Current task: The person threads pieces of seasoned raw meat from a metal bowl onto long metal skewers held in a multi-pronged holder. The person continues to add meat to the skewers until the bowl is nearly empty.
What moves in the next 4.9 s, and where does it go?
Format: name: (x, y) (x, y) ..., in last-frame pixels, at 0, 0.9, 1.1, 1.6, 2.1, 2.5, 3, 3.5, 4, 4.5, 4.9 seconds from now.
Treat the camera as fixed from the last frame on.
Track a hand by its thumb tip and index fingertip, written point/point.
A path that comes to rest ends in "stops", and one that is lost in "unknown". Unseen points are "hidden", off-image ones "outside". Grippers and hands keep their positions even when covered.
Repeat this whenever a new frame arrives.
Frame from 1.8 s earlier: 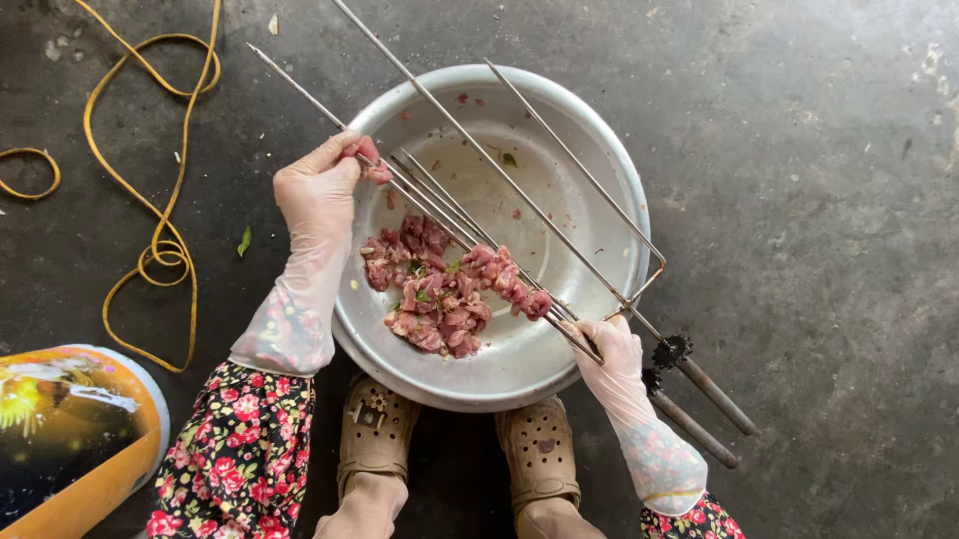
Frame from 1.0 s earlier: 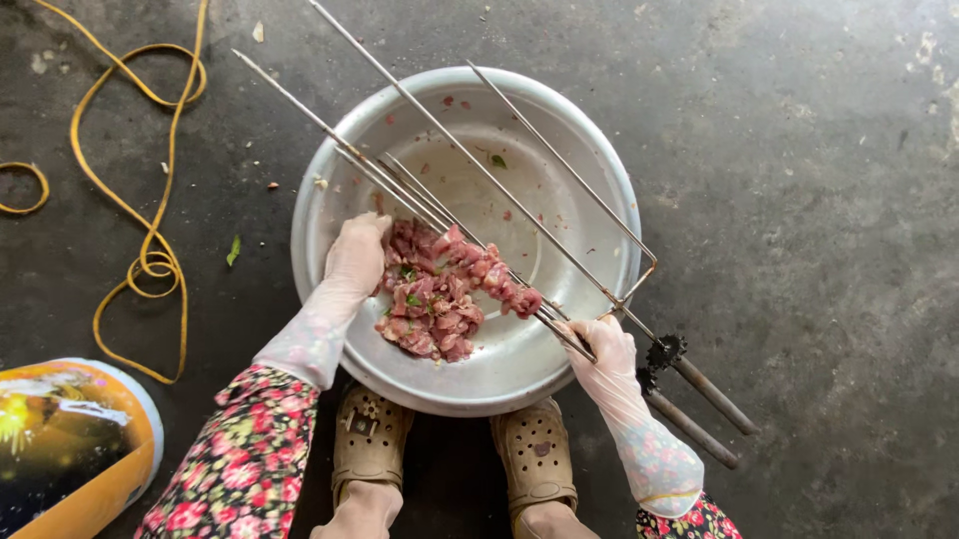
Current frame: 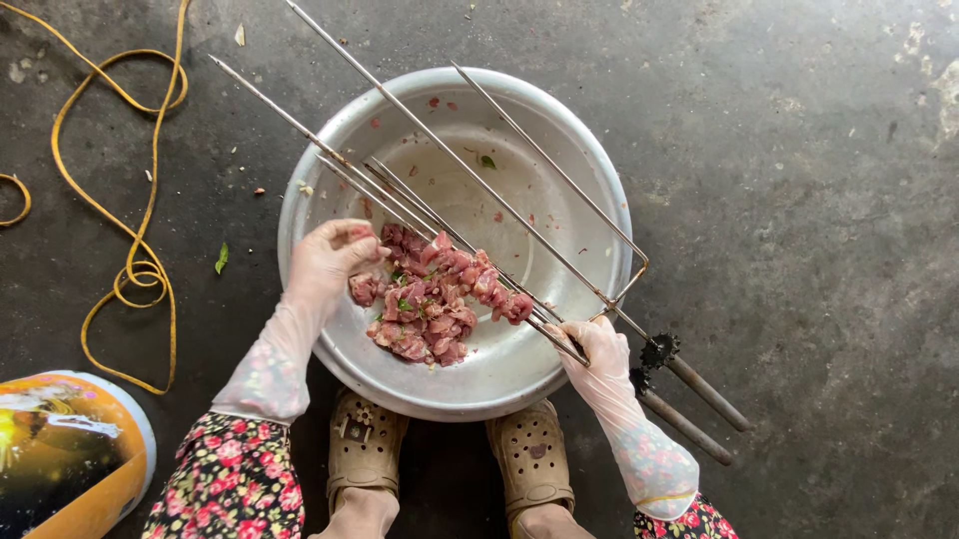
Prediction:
raw meat piece: (360, 235) (332, 164) (445, 233) hidden hidden hidden hidden hidden hidden hidden hidden
raw meat piece: hidden hidden hidden hidden (363, 215) (329, 180) (316, 142) (342, 167) (430, 240) hidden hidden
left hand: (374, 241)/(368, 226) (341, 168)/(342, 145) (433, 249)/(439, 215) (370, 281)/(369, 273) (356, 216)/(368, 213) (326, 183)/(339, 167) (320, 143)/(324, 130) (330, 170)/(344, 147) (402, 245)/(419, 232) (375, 276)/(375, 274) (340, 188)/(335, 172)

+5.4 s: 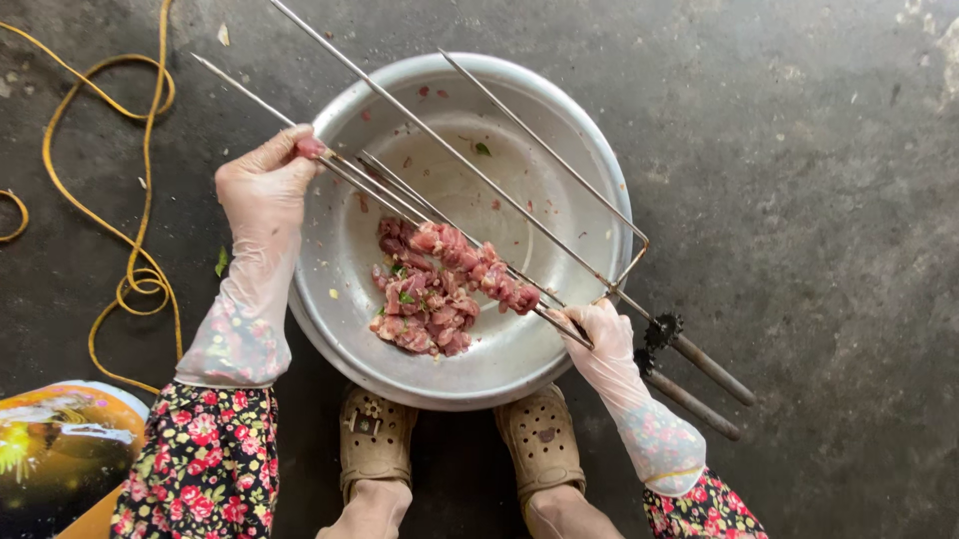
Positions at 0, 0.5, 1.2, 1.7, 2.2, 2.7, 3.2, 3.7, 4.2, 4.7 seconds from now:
raw meat piece: (309, 147) (316, 160) (333, 174) hidden hidden hidden hidden hidden hidden hidden
raw meat piece: hidden hidden hidden hidden (375, 258) (315, 181) (308, 153) (395, 239) hidden hidden
left hand: (317, 150)/(308, 125) (327, 169)/(322, 140) (328, 155)/(339, 169) (374, 227)/(395, 218) (374, 238)/(380, 235) (307, 171)/(312, 162) (313, 152)/(311, 138) (379, 242)/(400, 233) (382, 274)/(387, 273) (355, 219)/(355, 212)

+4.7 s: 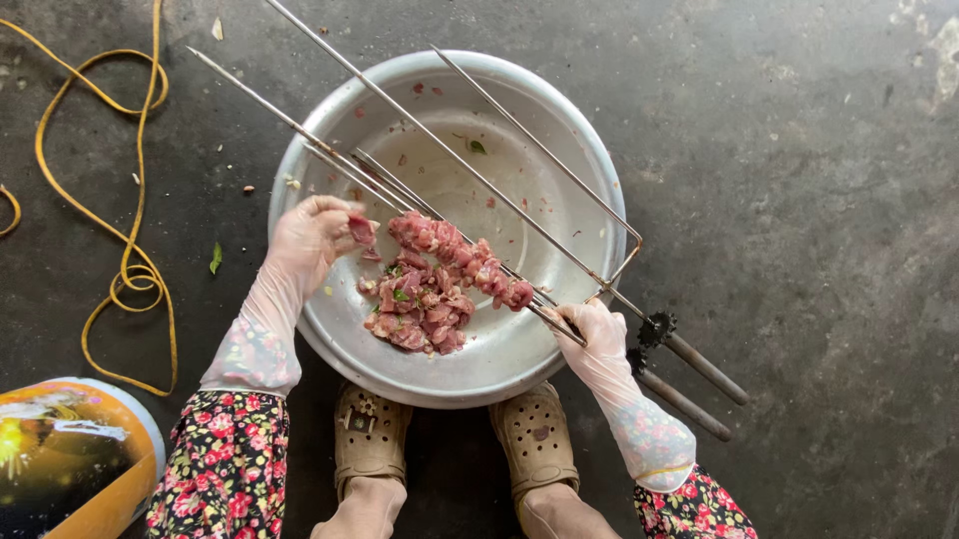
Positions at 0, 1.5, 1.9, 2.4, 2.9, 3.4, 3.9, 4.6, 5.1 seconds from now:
pronged metal skewer with meat: (460, 255) (444, 244) (460, 254) (450, 250) (450, 242) stops
raw meat piece: hidden hidden (322, 176) (310, 151) (406, 209) hidden hidden hidden hidden
left hand: (349, 211)/(349, 205) (403, 271)/(401, 265) (306, 169)/(316, 156) (309, 147)/(316, 133) (394, 223)/(409, 195) (388, 278)/(389, 273) (404, 272)/(401, 268) (410, 284)/(414, 281) (385, 258)/(381, 238)

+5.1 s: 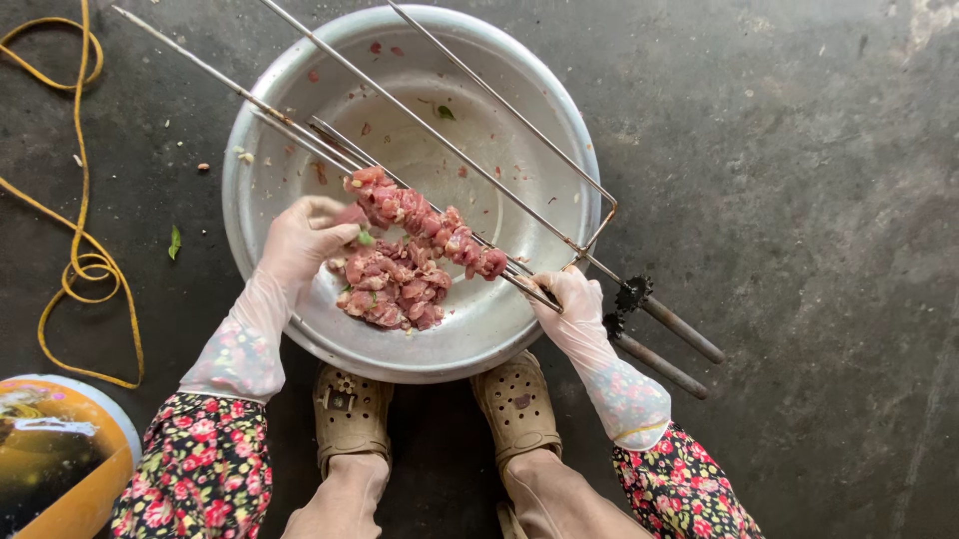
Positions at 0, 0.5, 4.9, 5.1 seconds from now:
pronged metal skewer with meat: (412, 211) (446, 193) hidden (442, 155)
raw meat piece with green leaf: (351, 222) (309, 160) hidden hidden
left hand: (350, 234)/(344, 213) (299, 143)/(292, 134) unknown
right hand: (522, 287)/(531, 285) (535, 267)/(544, 263) (587, 233)/(582, 227) (560, 240)/(556, 233)

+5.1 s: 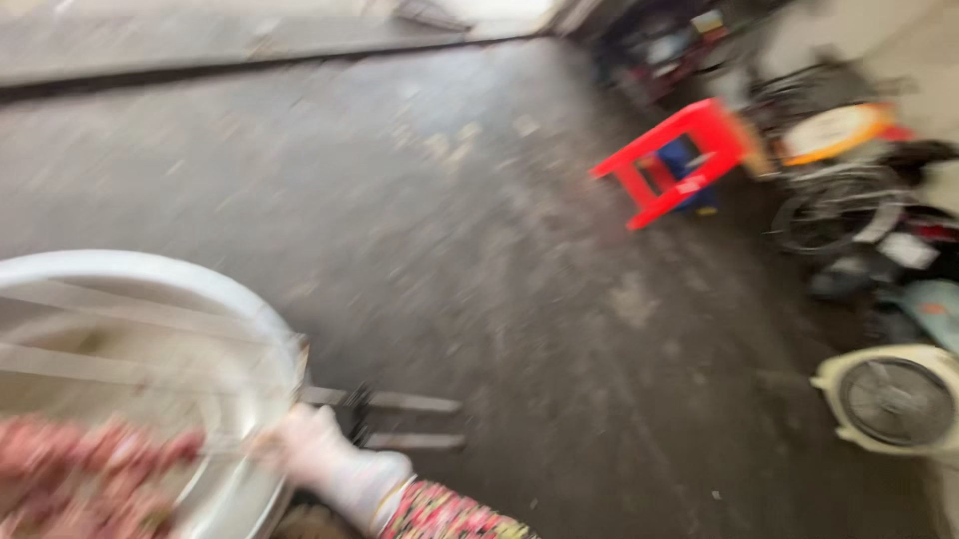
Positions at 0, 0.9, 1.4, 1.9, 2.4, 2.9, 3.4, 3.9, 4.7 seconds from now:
pronged metal skewer with meat: (67, 446) (138, 454) (132, 458) (137, 467) (127, 470) (153, 467) (149, 470) (136, 464) (141, 471)
raw meat piece: hidden hidden (52, 530) outside (4, 538) outside outside outside hidden
left hand: (45, 499)/(36, 484) (78, 529)/(99, 513) outside/(52, 528) outside outside/(11, 535) outside outside outside outside
right hand: (262, 441)/(256, 438) (260, 468)/(290, 472) (264, 474)/(287, 469) stops

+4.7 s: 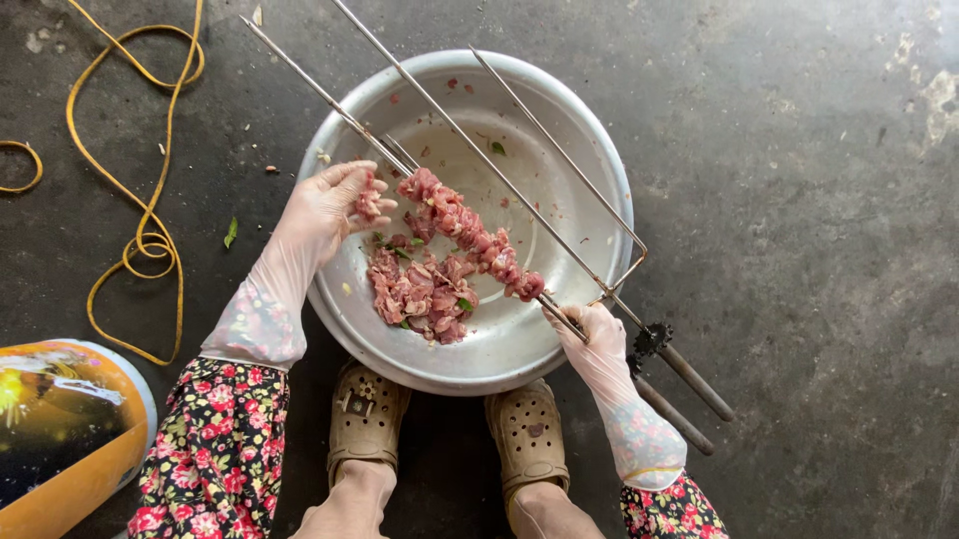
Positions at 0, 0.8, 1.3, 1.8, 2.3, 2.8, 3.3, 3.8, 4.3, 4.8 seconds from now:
raw meat piece: (367, 199) (353, 127) (372, 152) (377, 154) (369, 137) (352, 119) (357, 128) (421, 163) hidden hidden
left hand: (364, 178)/(374, 175) (349, 123)/(354, 104) (364, 167)/(339, 120) (367, 160)/(370, 152) (348, 123)/(352, 118) (346, 113)/(336, 80) (335, 108)/(323, 87) (400, 144)/(414, 148) (446, 173)/(459, 186) (407, 159)/(435, 161)

